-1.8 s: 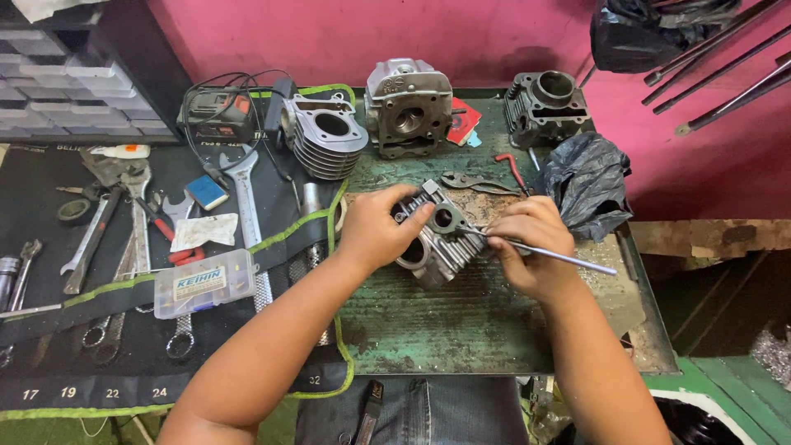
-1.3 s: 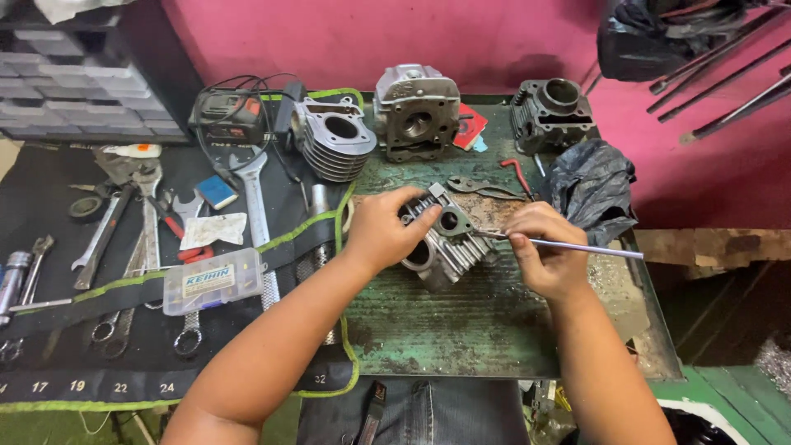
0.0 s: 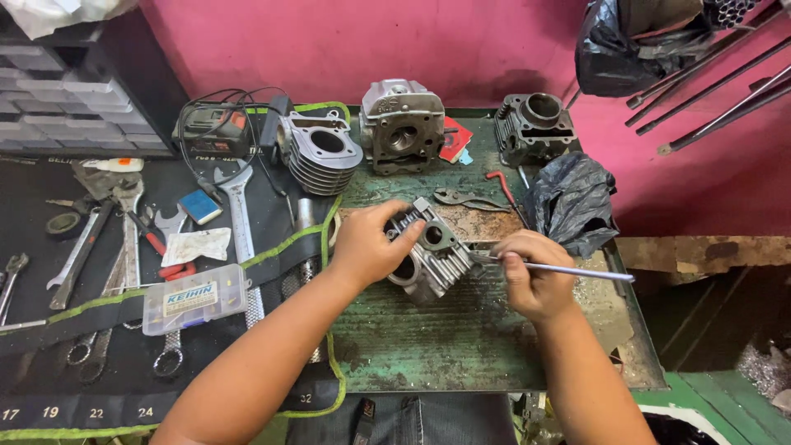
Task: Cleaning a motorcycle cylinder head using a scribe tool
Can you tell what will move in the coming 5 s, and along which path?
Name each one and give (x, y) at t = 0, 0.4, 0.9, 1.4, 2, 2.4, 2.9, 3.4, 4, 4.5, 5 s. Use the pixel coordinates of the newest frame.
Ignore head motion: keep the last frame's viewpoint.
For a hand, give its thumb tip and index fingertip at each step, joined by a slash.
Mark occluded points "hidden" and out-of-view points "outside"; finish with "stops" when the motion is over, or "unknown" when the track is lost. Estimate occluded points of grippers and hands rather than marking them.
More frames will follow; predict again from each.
long thin metal scribe tool: (552, 268) (539, 270) (522, 295) (498, 302) (477, 318) (489, 316) (480, 311) (481, 317) (480, 313) (526, 323) (500, 301)
left hand: (420, 224)/(411, 208) (419, 222)/(411, 207) (421, 222)/(411, 209) (421, 223)/(412, 207) (422, 223)/(411, 208) (423, 221)/(411, 206) (423, 223)/(411, 208) (422, 222)/(410, 208) (422, 222)/(412, 210) (403, 213)/(411, 212) (400, 217)/(417, 215)
right hand: (505, 250)/(497, 260) (495, 249)/(487, 255) (473, 284)/(460, 273) (458, 283)/(445, 268) (440, 288)/(434, 278) (448, 290)/(447, 288) (437, 283)/(433, 270) (441, 291)/(441, 283) (438, 290)/(437, 274) (472, 298)/(468, 282) (449, 287)/(449, 270)

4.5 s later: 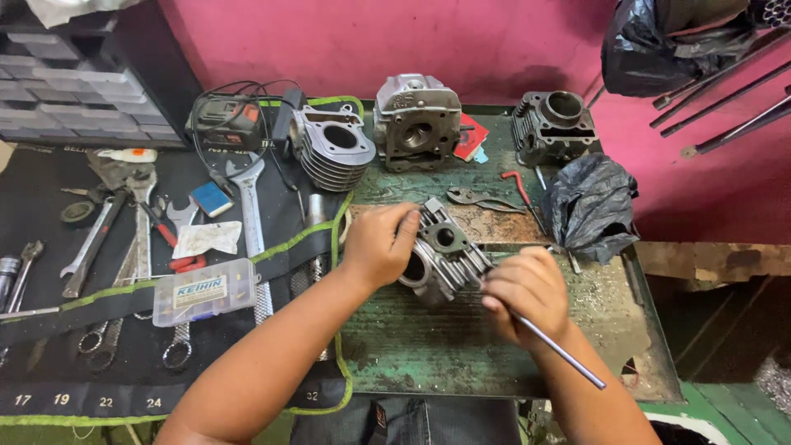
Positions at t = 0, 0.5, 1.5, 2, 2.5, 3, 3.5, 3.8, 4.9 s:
finned aluminium cylinder head: (439, 252) (442, 257) (444, 253) (442, 253) (444, 252) (452, 250) (462, 241) (463, 240) (470, 244)
long thin metal scribe tool: (541, 335) (515, 311) (497, 337) (501, 328) (507, 333) (523, 331) (545, 303) (549, 290) (538, 264)
left hand: (415, 215)/(424, 213) (413, 219)/(430, 216) (415, 217)/(426, 216) (420, 218)/(424, 215) (435, 239)/(425, 209) (445, 263)/(434, 208) (447, 278)/(442, 218) (450, 277)/(443, 218) (466, 290)/(454, 214)
right hand: (486, 306)/(481, 289) (462, 294)/(463, 277) (447, 309)/(450, 302) (452, 304)/(452, 295) (455, 301)/(457, 292) (472, 296)/(470, 288) (506, 269)/(501, 271) (512, 255)/(503, 263) (524, 226)/(513, 216)

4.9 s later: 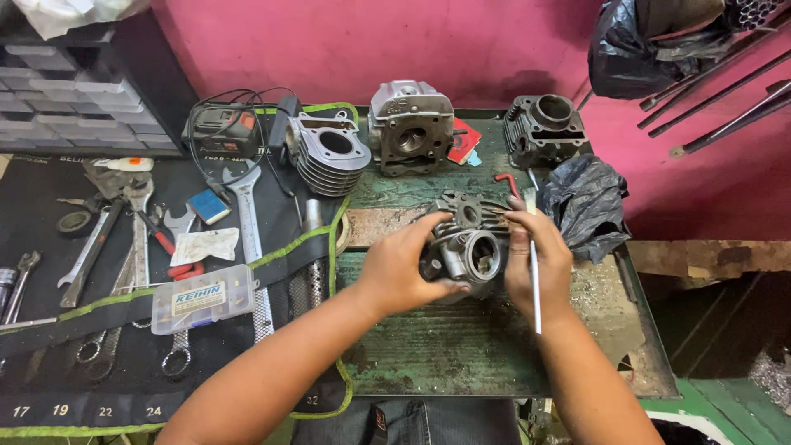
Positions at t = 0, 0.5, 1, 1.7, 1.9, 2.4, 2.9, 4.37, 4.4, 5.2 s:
long thin metal scribe tool: (534, 262) (503, 264) (518, 259) (529, 251) (528, 251) (521, 254) (521, 249) (526, 259) (526, 258) (529, 245)
left hand: (464, 289)/(451, 215) (460, 277)/(428, 207) (470, 277)/(423, 199) (466, 285)/(446, 213) (457, 261)/(412, 181) (450, 278)/(441, 192) (454, 287)/(438, 205) (474, 293)/(438, 224) (475, 293)/(438, 223) (464, 284)/(434, 182)
right hand: (520, 225)/(509, 215) (463, 263)/(500, 239) (477, 243)/(513, 231) (505, 221)/(523, 224) (503, 220)/(522, 222) (491, 227)/(511, 225) (494, 223)/(514, 222) (517, 240)/(502, 229) (517, 240)/(501, 228) (495, 230)/(508, 223)

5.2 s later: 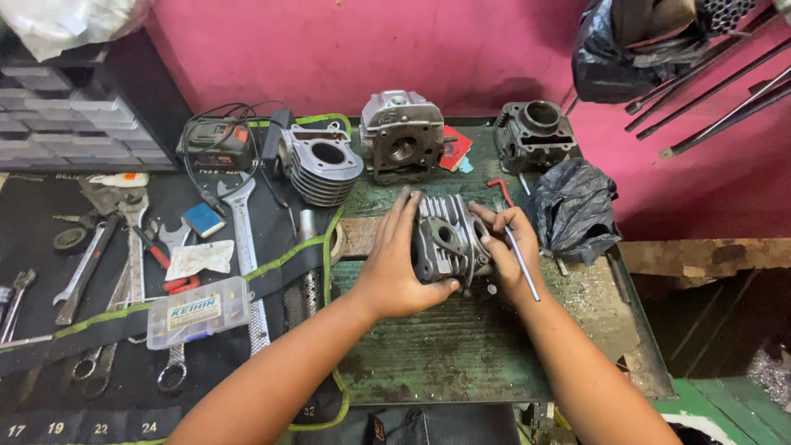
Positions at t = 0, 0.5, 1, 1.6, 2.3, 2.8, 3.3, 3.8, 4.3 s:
long thin metal scribe tool: (518, 251) (502, 247) (544, 270) (513, 271) (507, 277) (509, 292) (494, 294) (497, 299) (497, 304)
left hand: (454, 291)/(421, 192) (443, 286)/(423, 199) (436, 284)/(424, 200) (433, 285)/(427, 199) stops
right hand: (484, 237)/(497, 229) (480, 253)/(483, 234) (520, 232)/(501, 216) (471, 252)/(470, 247) (464, 252)/(454, 246) (465, 266)/(457, 262) (455, 266)/(446, 257) (455, 272)/(445, 262) (458, 275)/(456, 268)

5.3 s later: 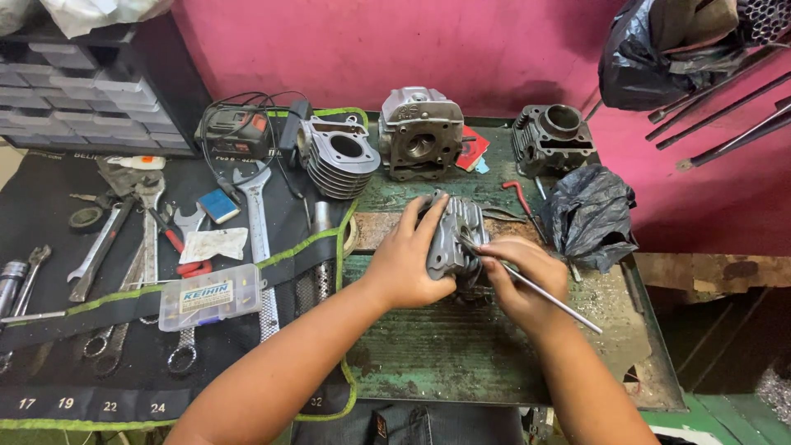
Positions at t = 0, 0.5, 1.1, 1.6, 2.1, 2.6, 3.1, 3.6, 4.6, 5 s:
long thin metal scribe tool: (530, 284) (519, 281) (514, 299) (512, 299) (518, 300) (515, 302) (514, 301) (522, 306) (519, 310) (516, 306)
right hand: (484, 259)/(481, 251) (474, 256)/(467, 247) (474, 267)/(471, 263) (469, 262)/(466, 256) (478, 270)/(476, 264) (476, 268)/(475, 261) (474, 265)/(470, 258) (484, 272)/(484, 267) (478, 270)/(480, 264) (477, 269)/(476, 260)

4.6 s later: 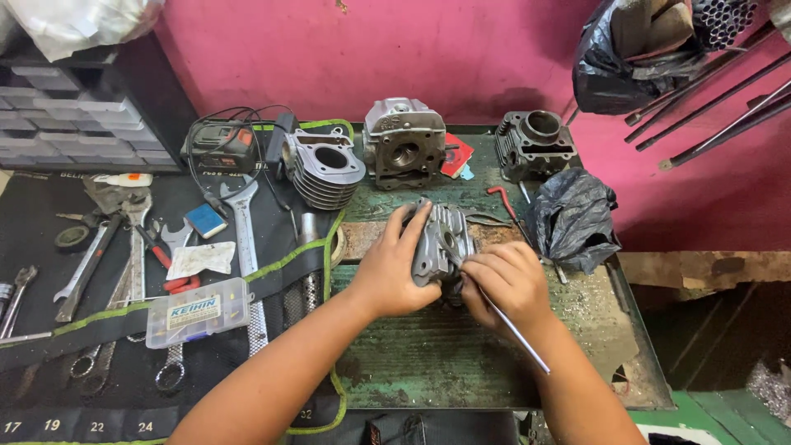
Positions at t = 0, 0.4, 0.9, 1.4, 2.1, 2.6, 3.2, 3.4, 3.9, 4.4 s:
long thin metal scribe tool: (501, 314) (497, 311) (498, 311) (521, 316) (505, 313) (515, 306) (508, 314) (510, 313) (494, 326) (508, 318)
right hand: (460, 277)/(462, 270) (458, 275)/(457, 266) (457, 276)/(455, 268) (475, 276)/(472, 276) (464, 280)/(465, 282) (472, 271)/(468, 284) (460, 286)/(467, 297) (465, 281)/(469, 290) (447, 293)/(456, 301) (456, 283)/(459, 291)

